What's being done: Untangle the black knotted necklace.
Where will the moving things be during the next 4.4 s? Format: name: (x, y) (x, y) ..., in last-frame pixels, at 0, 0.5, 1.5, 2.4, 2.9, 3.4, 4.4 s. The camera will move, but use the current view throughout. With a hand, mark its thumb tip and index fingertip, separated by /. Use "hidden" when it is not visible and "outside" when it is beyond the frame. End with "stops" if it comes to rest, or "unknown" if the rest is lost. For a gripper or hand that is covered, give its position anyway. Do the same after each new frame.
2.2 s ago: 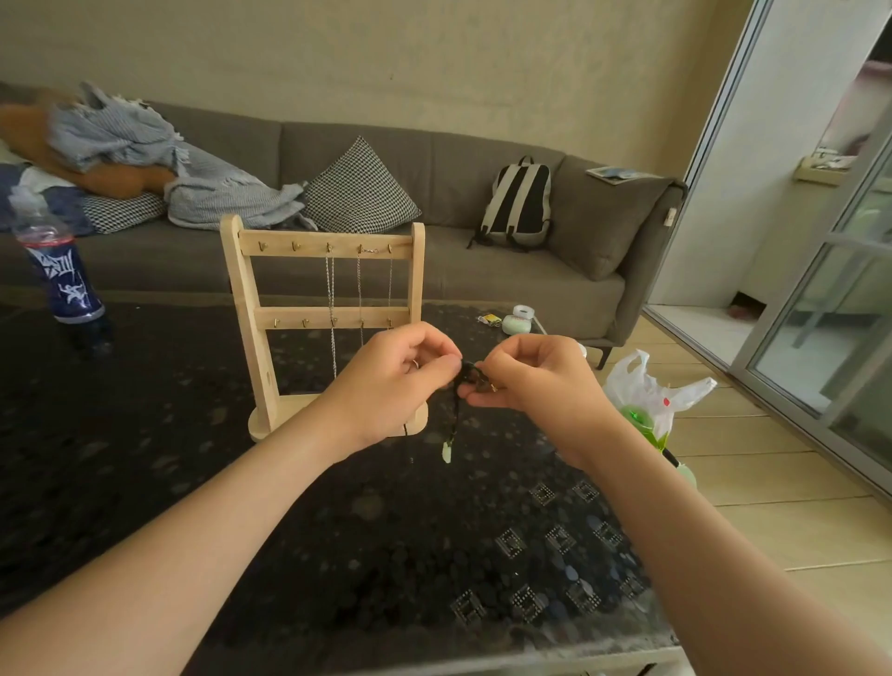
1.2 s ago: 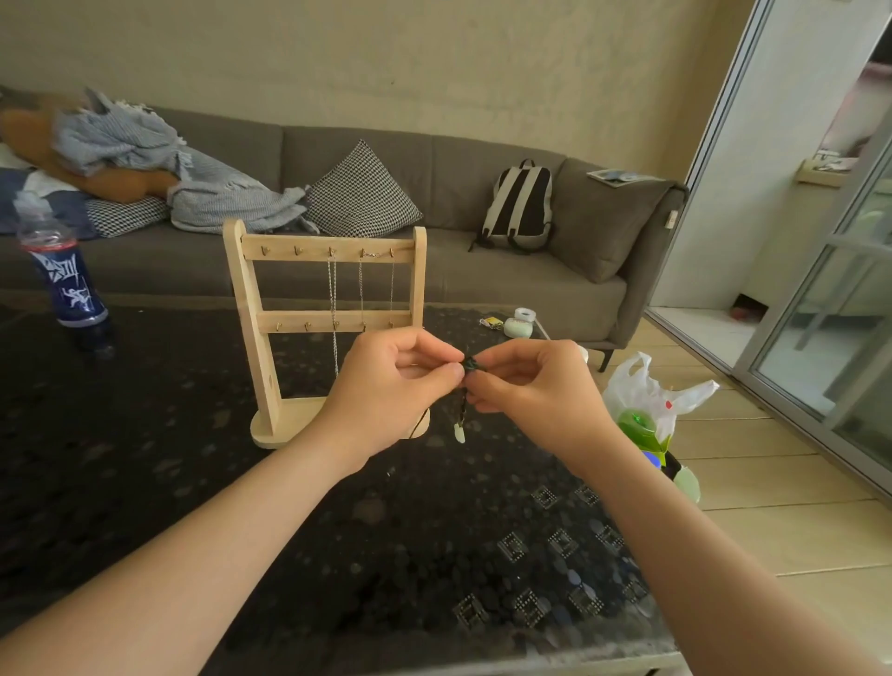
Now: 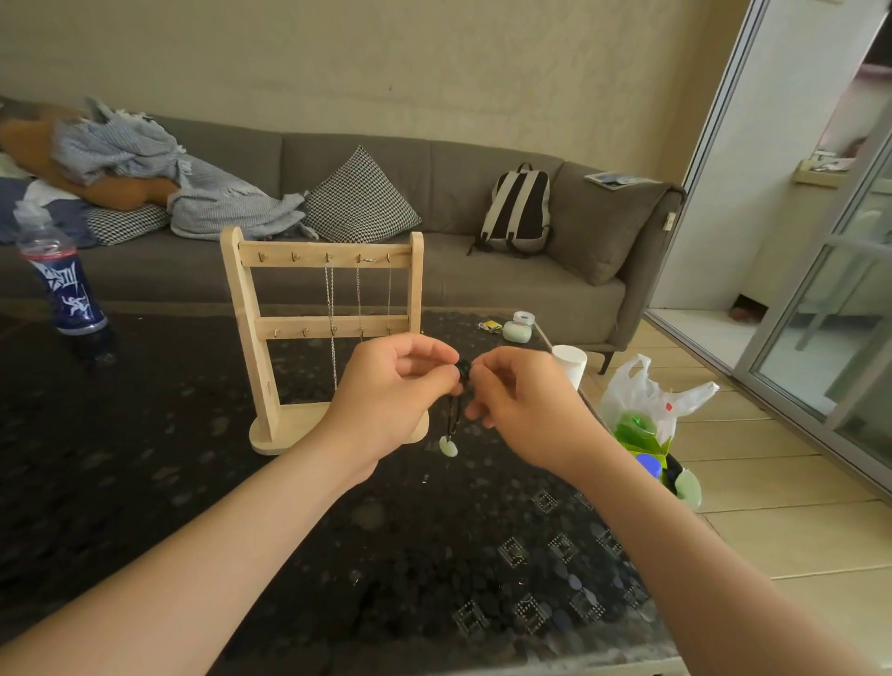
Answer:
black cord necklace with pale green pendant: (461, 387) (461, 388) (476, 393) (461, 396) (473, 407) (460, 406) (466, 393)
left hand: (451, 370)/(458, 356) (453, 368)/(457, 355) (458, 359)/(469, 361) (447, 367)/(459, 363) (455, 386)/(469, 381) (453, 377)/(465, 376) (453, 379)/(466, 358)
right hand: (479, 367)/(467, 384) (479, 377)/(470, 389) (482, 383)/(494, 394) (478, 379)/(469, 387) (491, 384)/(478, 400) (475, 401)/(469, 404) (482, 388)/(483, 385)

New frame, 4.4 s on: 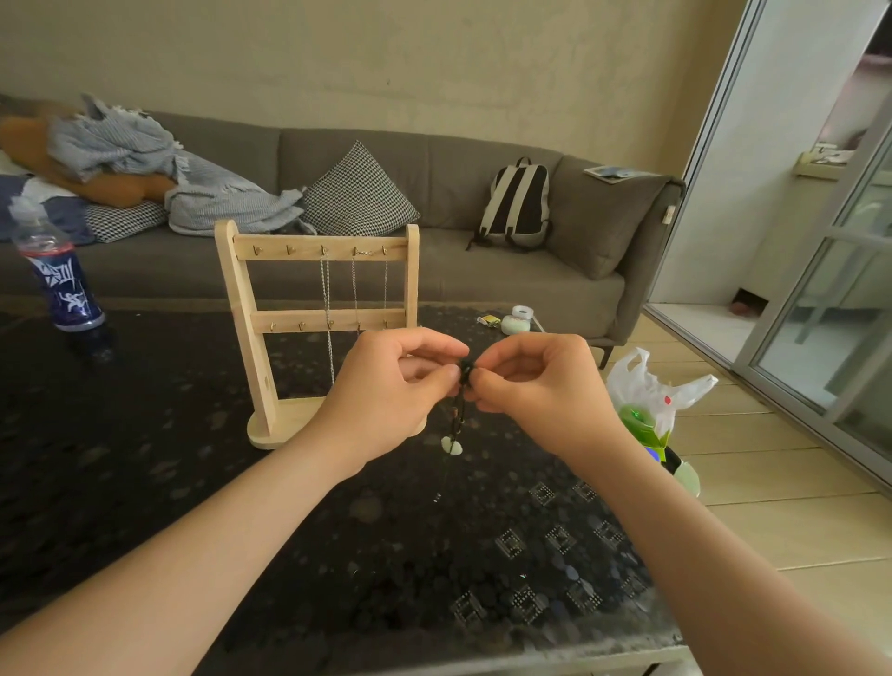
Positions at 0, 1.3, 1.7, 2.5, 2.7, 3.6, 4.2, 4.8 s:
black cord necklace with pale green pendant: (463, 385) (463, 402) (463, 387) (438, 370) (442, 374) (446, 362) (455, 377) (441, 372)
left hand: (449, 371)/(462, 350) (454, 373)/(461, 385) (429, 351)/(448, 365) (417, 342)/(436, 357) (425, 338)/(440, 363) (448, 380)/(446, 343) (444, 364)/(447, 350) (418, 352)/(429, 334)
right hand: (478, 380)/(479, 377) (480, 371)/(469, 379) (468, 354)/(464, 362) (460, 349)/(453, 374) (467, 347)/(454, 373) (463, 363)/(457, 371) (464, 360)/(461, 362) (473, 371)/(473, 359)

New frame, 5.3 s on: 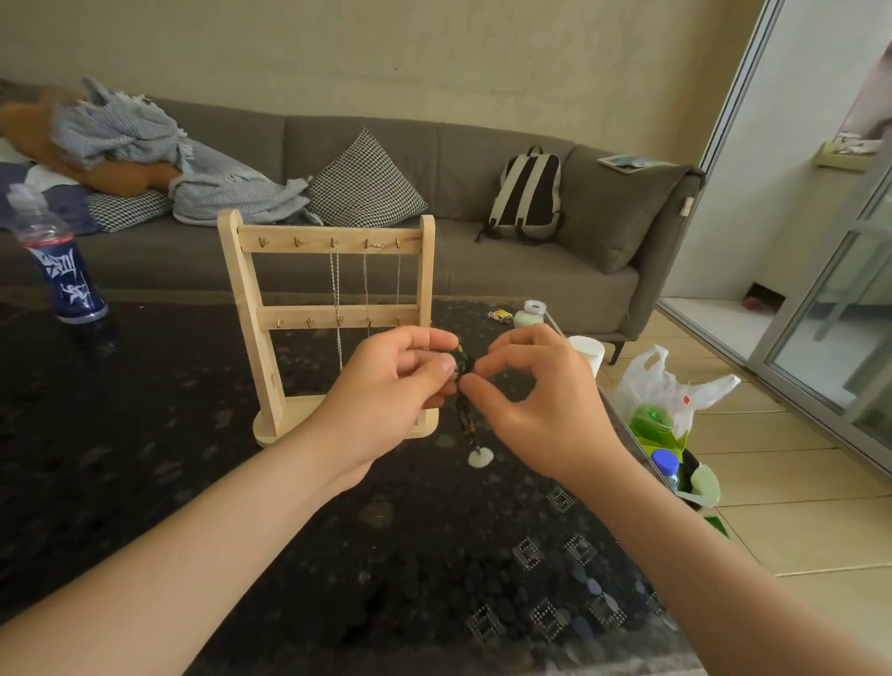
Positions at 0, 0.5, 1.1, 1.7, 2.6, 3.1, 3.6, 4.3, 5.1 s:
black cord necklace with pale green pendant: (461, 376) (461, 394) (468, 392) (480, 378) (466, 406) (478, 405) (471, 407) (468, 402) (480, 399)
left hand: (445, 363)/(457, 341) (430, 363)/(430, 343) (441, 348)/(459, 333) (462, 371)/(467, 357) (456, 371)/(467, 378) (472, 374)/(473, 371) (466, 377)/(467, 382) (465, 376)/(472, 378) (454, 380)/(453, 384)
right hand: (460, 379)/(467, 382) (472, 398)/(476, 404) (478, 372)/(494, 389) (502, 368)/(501, 371) (484, 387)/(474, 386) (492, 375)/(487, 381) (488, 378)/(479, 388) (486, 385)/(480, 398) (498, 373)/(478, 388)

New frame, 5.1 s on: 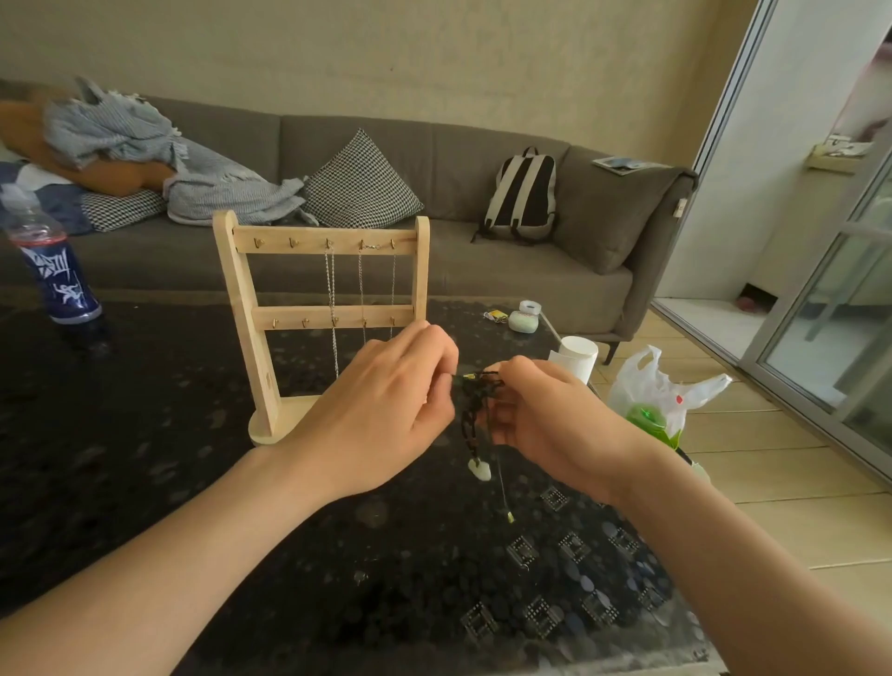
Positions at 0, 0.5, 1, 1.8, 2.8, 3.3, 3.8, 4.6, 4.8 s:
black cord necklace with pale green pendant: (474, 399) (457, 394) (449, 392) (460, 409) (464, 430) (456, 442) (454, 443) (457, 414) (459, 413)
left hand: (448, 380)/(447, 384) (439, 365)/(452, 371) (437, 366)/(447, 369) (452, 377)/(456, 370) (459, 401)/(465, 384) (456, 410)/(463, 395) (465, 401)/(466, 394) (453, 378)/(464, 387) (442, 366)/(462, 399)
right hand: (492, 373)/(472, 388) (479, 380)/(473, 367) (464, 378)/(457, 375) (475, 386)/(469, 381) (484, 392)/(478, 404) (467, 403)/(465, 408) (472, 394)/(474, 407) (474, 387)/(468, 392) (476, 393)/(471, 396)

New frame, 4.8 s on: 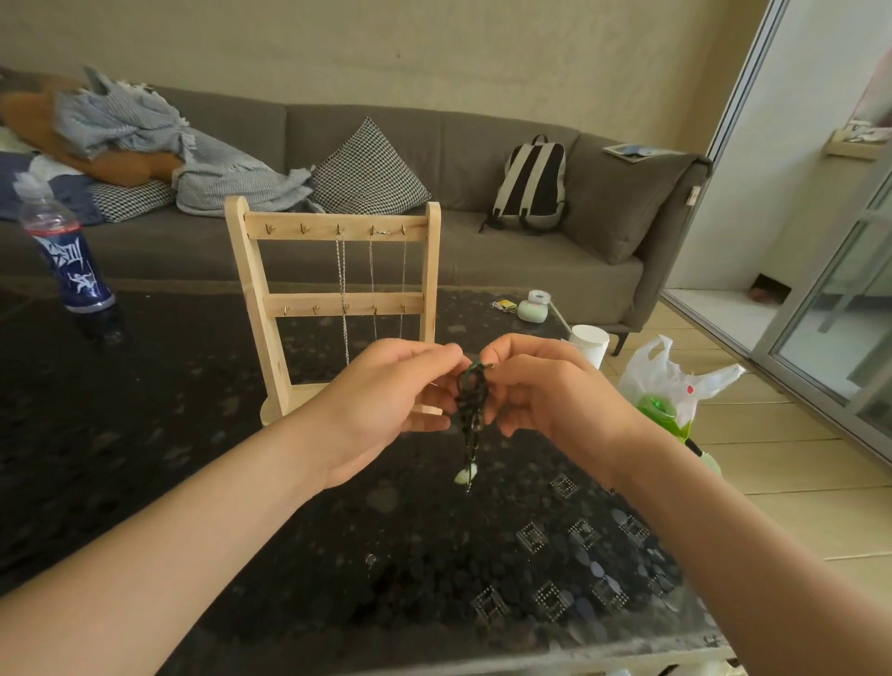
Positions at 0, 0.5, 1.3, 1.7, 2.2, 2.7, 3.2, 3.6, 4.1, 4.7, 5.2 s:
black cord necklace with pale green pendant: (471, 399) (479, 409) (478, 396) (471, 390) (486, 404) (466, 411) (458, 381) (469, 390) (466, 387) (461, 393) (468, 400)
left hand: (454, 352)/(474, 385) (469, 382)/(477, 391) (441, 353)/(455, 362) (464, 383)/(482, 368) (472, 379)/(481, 383) (454, 371)/(465, 392) (455, 368)/(464, 377) (459, 362)/(469, 369) (443, 372)/(449, 390) (455, 359)/(462, 373) (462, 356)/(463, 364)
right hand: (488, 378)/(483, 381) (489, 383)/(484, 394) (501, 354)/(492, 369) (507, 352)/(489, 363) (493, 346)/(484, 365) (468, 389)/(478, 351) (468, 386)/(477, 347) (478, 373)/(473, 375) (499, 335)/(486, 355) (513, 361)/(494, 343) (470, 369)/(472, 378)

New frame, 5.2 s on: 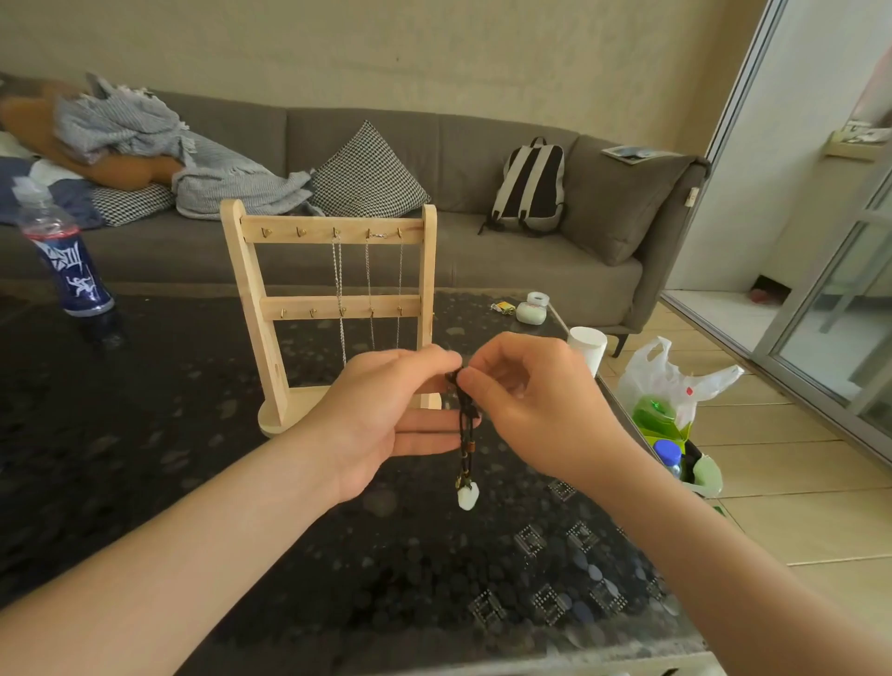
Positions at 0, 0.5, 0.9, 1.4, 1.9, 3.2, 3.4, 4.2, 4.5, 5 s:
black cord necklace with pale green pendant: (464, 403) (464, 390) (467, 386) (469, 388) (464, 379) (462, 400) (462, 404) (469, 400) (478, 385) (462, 389)
left hand: (458, 359)/(459, 367) (433, 362)/(442, 369) (447, 378)/(461, 362) (446, 375)/(466, 358) (445, 366)/(448, 353) (428, 344)/(440, 377) (421, 338)/(429, 353) (437, 419)/(454, 345) (471, 388)/(473, 380) (453, 366)/(463, 374)
right hand: (466, 371)/(468, 381) (480, 367)/(470, 380) (482, 361)/(471, 359) (484, 374)/(463, 362) (486, 353)/(483, 362) (479, 386)/(469, 394) (483, 392)/(470, 396) (487, 371)/(477, 394) (491, 368)/(479, 384) (489, 370)/(471, 382)

